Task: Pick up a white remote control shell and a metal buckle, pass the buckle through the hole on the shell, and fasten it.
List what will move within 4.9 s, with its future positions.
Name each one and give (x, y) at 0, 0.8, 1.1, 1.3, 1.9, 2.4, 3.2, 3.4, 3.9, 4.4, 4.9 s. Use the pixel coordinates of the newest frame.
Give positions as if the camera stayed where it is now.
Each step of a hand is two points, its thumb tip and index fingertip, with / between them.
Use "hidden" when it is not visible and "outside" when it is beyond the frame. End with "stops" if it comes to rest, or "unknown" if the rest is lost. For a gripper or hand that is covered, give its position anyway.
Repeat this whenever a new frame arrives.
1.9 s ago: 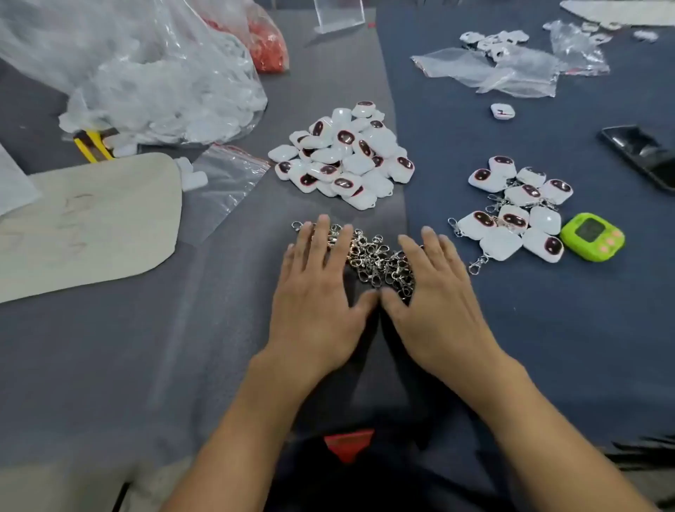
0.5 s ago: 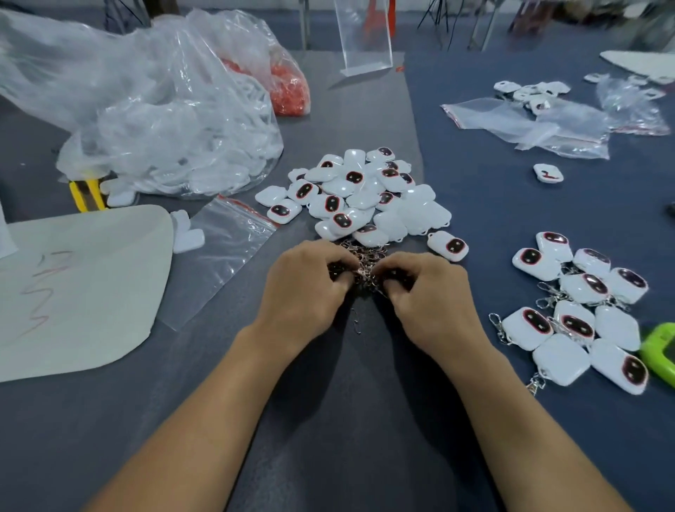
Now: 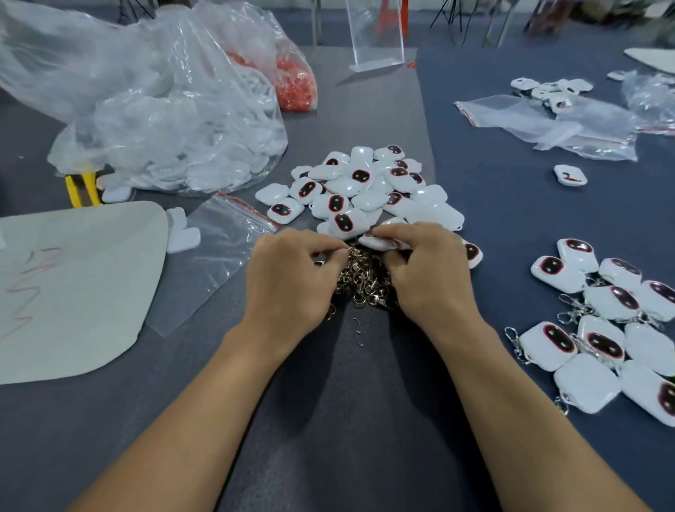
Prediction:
white remote shell: (382, 242) (358, 246) (358, 246) (358, 246) (358, 246) (358, 246) (358, 246) (358, 246) (358, 246) (354, 250) (395, 241)
metal buckle clasp: hidden (358, 243) (359, 241) (364, 244) (370, 245) (378, 253) (368, 258) (368, 260) (364, 256) (326, 264) (370, 271)
left hand: (345, 248)/(349, 244) (352, 241)/(356, 236) (346, 238)/(356, 236) (352, 239)/(360, 240) (374, 254)/(373, 239) (349, 243)/(349, 244) (363, 265)/(366, 257) (360, 270)/(367, 261) (357, 263)/(363, 260) (323, 270)/(316, 275) (366, 287)/(367, 282)
right hand: (386, 248)/(372, 227) (359, 247)/(357, 241) (363, 245)/(363, 234) (375, 251)/(368, 246) (369, 244)/(369, 253) (381, 255)/(380, 247) (368, 258)/(364, 246) (367, 258)/(362, 250) (363, 258)/(360, 257) (357, 254)/(349, 229) (383, 254)/(390, 232)

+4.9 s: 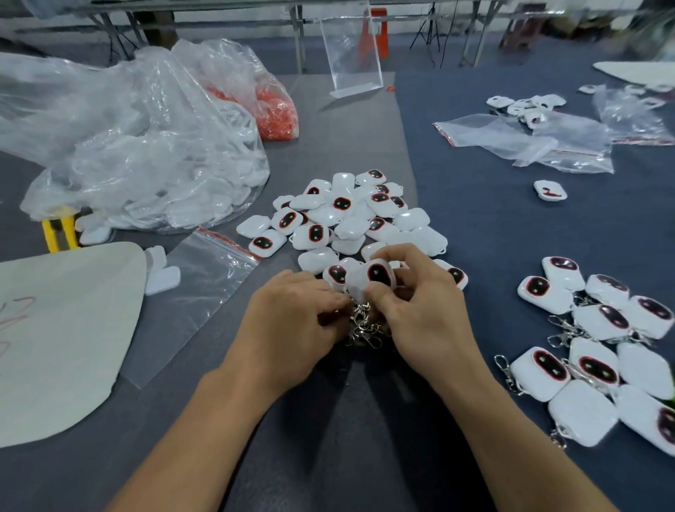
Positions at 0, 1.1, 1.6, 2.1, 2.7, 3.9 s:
white remote shell: (371, 279) (363, 300) (360, 302) (380, 288) (379, 312) (380, 334)
metal buckle clasp: (353, 303) (343, 316) (341, 321) (340, 312) (319, 284) (353, 304)
left hand: (350, 320)/(351, 315) (343, 321)/(348, 306) (341, 324)/(352, 307) (336, 313)/(343, 307) (332, 273)/(341, 275) (345, 310)/(353, 307)
right hand: (366, 285)/(370, 263) (364, 296)/(370, 292) (364, 296)/(366, 290) (383, 287)/(384, 277) (382, 300)/(364, 282) (354, 302)/(344, 296)

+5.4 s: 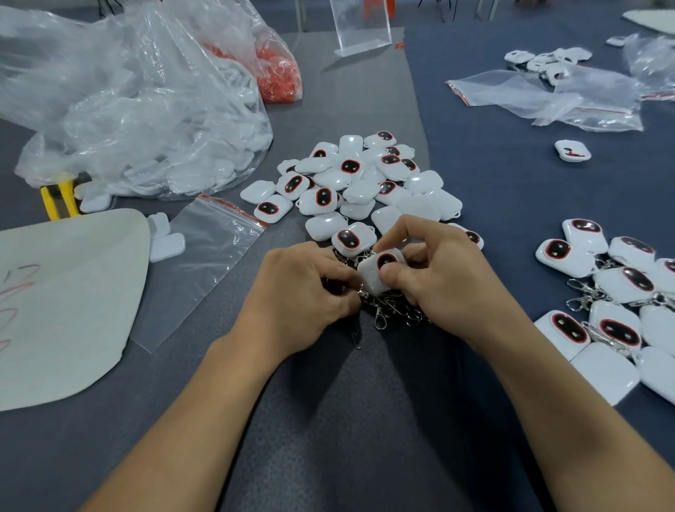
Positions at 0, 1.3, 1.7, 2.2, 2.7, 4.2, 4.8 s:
white remote shell: (381, 270) (388, 261) (391, 253) (395, 253) (386, 255) (387, 249) (394, 243)
metal buckle clasp: (360, 290) (360, 261) (360, 241) (361, 243) (359, 259) (364, 265) (378, 254)
left hand: (365, 297)/(376, 269) (357, 256)/(359, 248) (367, 247)/(369, 244) (372, 250)/(368, 253) (357, 263)/(352, 255) (360, 268)/(360, 271) (379, 256)/(378, 247)
right hand: (381, 265)/(380, 256) (389, 261)/(388, 252) (400, 255)/(385, 248) (401, 255)/(391, 241) (386, 253)/(389, 244) (386, 239)/(383, 231) (401, 239)/(384, 232)

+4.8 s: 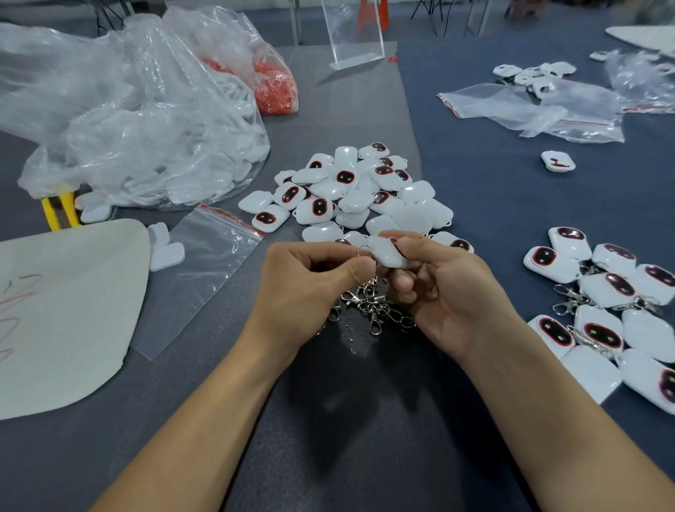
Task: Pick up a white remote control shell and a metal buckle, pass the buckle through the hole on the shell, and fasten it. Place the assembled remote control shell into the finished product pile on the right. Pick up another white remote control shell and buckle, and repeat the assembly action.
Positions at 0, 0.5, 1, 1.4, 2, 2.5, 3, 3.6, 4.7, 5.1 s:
white remote shell: (387, 251) (372, 264) (402, 255) (503, 261) (518, 256) stops
white remote shell: (456, 245) (456, 245) (456, 245) (456, 245) (447, 245) (402, 267) (408, 267) (397, 269) (405, 274) (406, 285)
metal buckle clasp: (371, 263) (357, 274) (372, 271) (499, 296) (503, 290) (507, 285) stops
metal buckle clasp: hidden hidden hidden hidden (382, 299) (367, 266) (368, 264) (359, 267) (366, 266) (369, 259)
left hand: (373, 264)/(372, 256) (357, 280)/(356, 288) (366, 281)/(370, 281) (381, 286)/(381, 264) (379, 305)/(382, 301) (360, 265)/(367, 258) (359, 267)/(366, 254) (356, 262)/(353, 248) (359, 263)/(367, 255) (360, 267)/(370, 251)
right hand: (394, 247)/(378, 241) (378, 248)/(370, 245) (401, 241)/(406, 233) (510, 233)/(493, 241) (437, 247)/(444, 230) (373, 274)/(365, 262) (371, 269)/(374, 272) (370, 269)/(363, 265) (364, 273)/(358, 267) (363, 266)/(357, 266)

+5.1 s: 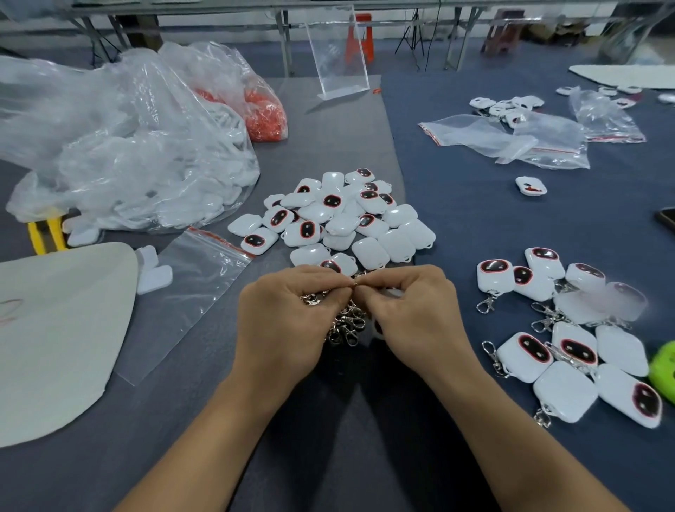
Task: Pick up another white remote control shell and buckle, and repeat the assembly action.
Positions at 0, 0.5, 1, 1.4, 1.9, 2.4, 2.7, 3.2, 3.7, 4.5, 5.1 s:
white remote shell: (386, 306) (392, 290) (389, 293) (391, 295) (401, 304) (397, 286) (384, 292) (332, 312) (359, 283) (365, 316) (359, 314)
metal buckle clasp: (354, 281) (349, 287) (353, 294) (346, 291) (338, 291) (336, 314) (311, 289) (280, 304) (339, 324) (343, 328) (339, 320)
left hand: (346, 288)/(355, 273) (343, 287)/(347, 278) (349, 308)/(355, 302) (340, 304)/(347, 298) (327, 292)/(331, 294) (339, 313)/(341, 300) (305, 292)/(307, 277) (265, 294)/(262, 295) (341, 336)/(335, 327) (343, 330)/(353, 313) (344, 317)/(344, 304)
right hand: (349, 287)/(342, 288) (351, 283)/(352, 284) (356, 295)/(343, 297) (345, 295)/(341, 287) (360, 282)/(367, 285) (378, 297)/(398, 257) (366, 313)/(361, 301) (315, 332)/(299, 294) (356, 305)/(358, 291) (365, 301)/(367, 303) (363, 305)/(361, 304)

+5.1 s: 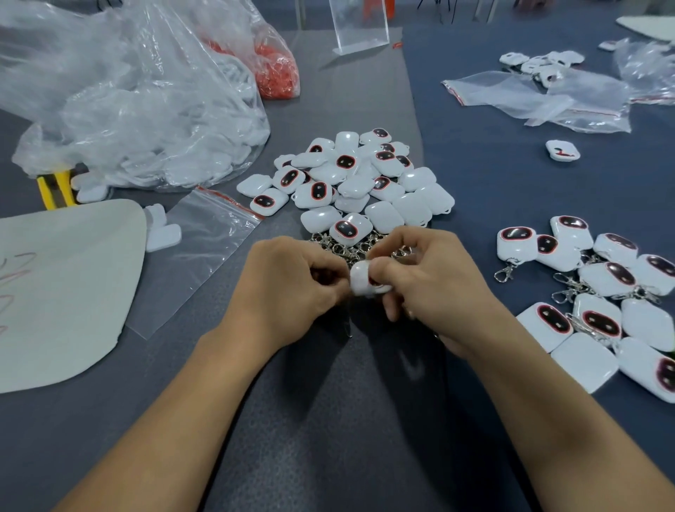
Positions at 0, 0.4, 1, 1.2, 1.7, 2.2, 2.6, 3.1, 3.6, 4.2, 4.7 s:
white remote shell: (369, 278) (385, 258) (381, 261) (377, 251) (377, 245) (381, 243) (381, 242) (382, 238) (373, 246) (378, 253) (419, 243)
metal buckle clasp: (349, 283) (353, 254) (350, 263) (349, 252) (349, 251) (356, 252) (353, 258) (358, 247) (354, 260) (357, 264) (385, 251)
left hand: (354, 280)/(355, 267) (359, 263)/(357, 245) (351, 273)/(351, 265) (350, 257)/(347, 246) (342, 247)/(350, 246) (351, 245)/(355, 240) (348, 249)/(355, 254) (360, 239)/(364, 239) (350, 255)/(352, 262) (356, 269)/(352, 283) (362, 249)/(365, 244)
right hand: (374, 269)/(372, 268) (388, 253)/(374, 251) (382, 255)/(378, 252) (381, 245)/(371, 242) (383, 240)/(381, 234) (387, 236)/(375, 229) (390, 232)/(380, 225) (389, 228)/(378, 221) (386, 229)/(369, 230) (388, 232)/(371, 232) (429, 234)/(414, 231)

